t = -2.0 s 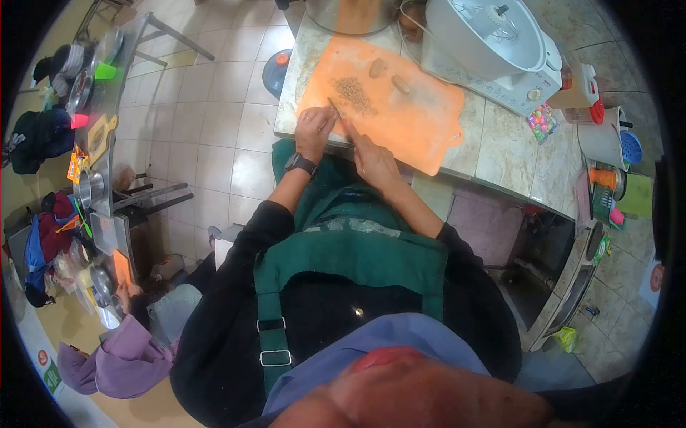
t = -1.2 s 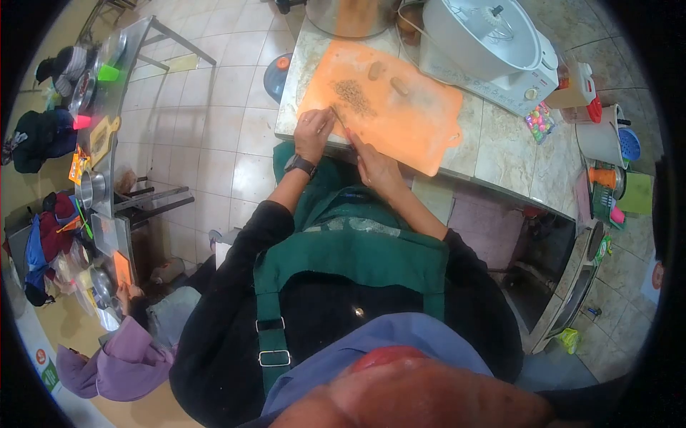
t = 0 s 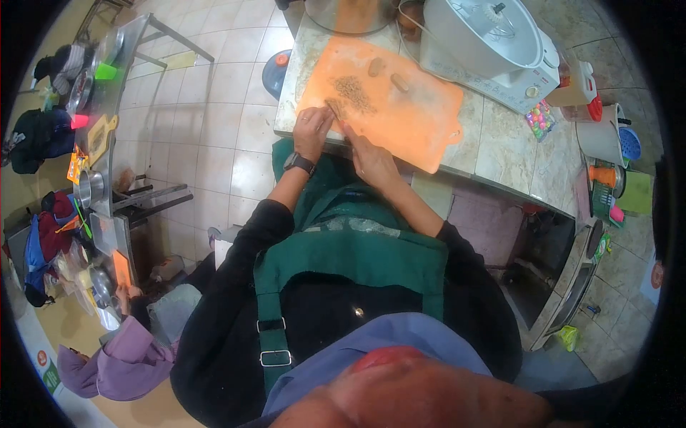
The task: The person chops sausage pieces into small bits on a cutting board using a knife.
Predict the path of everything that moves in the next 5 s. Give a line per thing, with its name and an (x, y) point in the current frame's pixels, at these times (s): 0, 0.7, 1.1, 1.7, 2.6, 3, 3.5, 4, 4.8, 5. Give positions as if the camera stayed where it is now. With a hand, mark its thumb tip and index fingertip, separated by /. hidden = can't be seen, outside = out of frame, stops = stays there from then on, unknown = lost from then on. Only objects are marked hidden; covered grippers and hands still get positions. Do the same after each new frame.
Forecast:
red-handled knife: (340, 121) (348, 124) (343, 129) (349, 138) (339, 126) (346, 134) (335, 123) (343, 132) (344, 126) (337, 119)
right hand: (356, 155)/(348, 124) (362, 154)/(355, 125) (359, 161)/(350, 130) (367, 170)/(355, 140) (355, 159)/(346, 128) (360, 164)/(353, 132) (352, 156)/(343, 125) (359, 160)/(349, 130) (358, 155)/(351, 126) (354, 152)/(347, 122)

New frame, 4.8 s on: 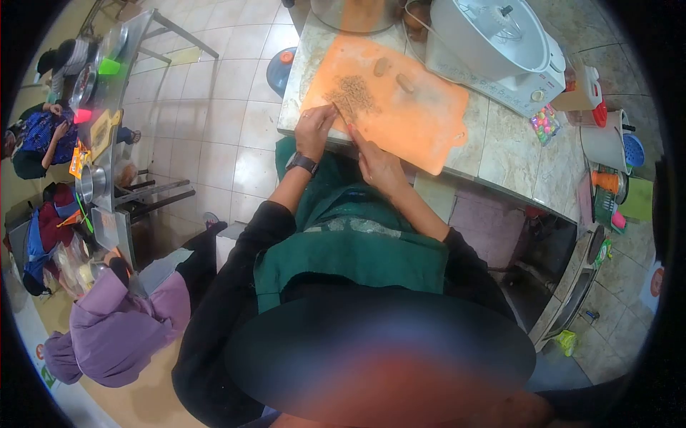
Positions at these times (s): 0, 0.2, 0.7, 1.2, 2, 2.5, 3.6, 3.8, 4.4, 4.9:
red-handled knife: (348, 126) (342, 119) (351, 130) (341, 122) (346, 130) (351, 139) (341, 127) (351, 141) (344, 132) (351, 140)
right hand: (362, 156)/(355, 127) (357, 152)/(351, 122) (365, 162)/(358, 131) (356, 156)/(349, 124) (360, 161)/(353, 130) (368, 171)/(357, 141) (356, 157)/(348, 126) (367, 171)/(356, 141) (358, 161)/(350, 130) (367, 169)/(356, 139)

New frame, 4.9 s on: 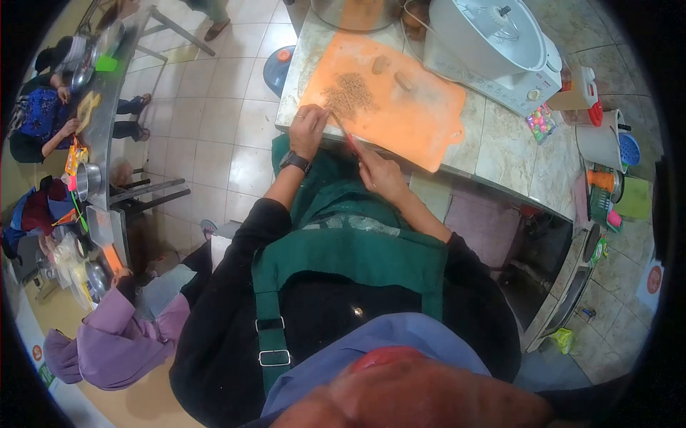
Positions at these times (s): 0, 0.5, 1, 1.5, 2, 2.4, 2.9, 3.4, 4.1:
right hand: (364, 167)/(354, 136) (354, 159)/(347, 128) (365, 168)/(353, 138) (357, 160)/(348, 130) (365, 166)/(354, 137) (361, 155)/(346, 130) (365, 162)/(350, 135) (356, 153)/(343, 130) (364, 156)/(349, 133)

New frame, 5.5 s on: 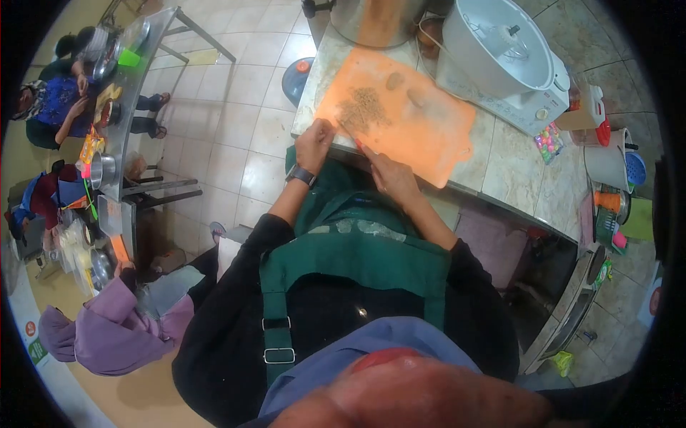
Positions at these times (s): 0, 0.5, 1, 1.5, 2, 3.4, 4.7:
red-handled knife: (356, 141) (352, 143) (365, 144) (360, 143) (353, 141) (387, 140) (251, 73)
left hand: (334, 130)/(328, 127) (335, 131)/(329, 127) (334, 128)/(330, 124) (335, 127)/(329, 122) (335, 127)/(327, 123) (344, 121)/(341, 114) (201, 109)/(200, 116)
right hand: (374, 168)/(363, 142) (371, 167)/(357, 141) (378, 165)/(371, 142) (377, 169)/(370, 143) (371, 168)/(358, 141) (400, 168)/(398, 147) (250, 75)/(251, 81)

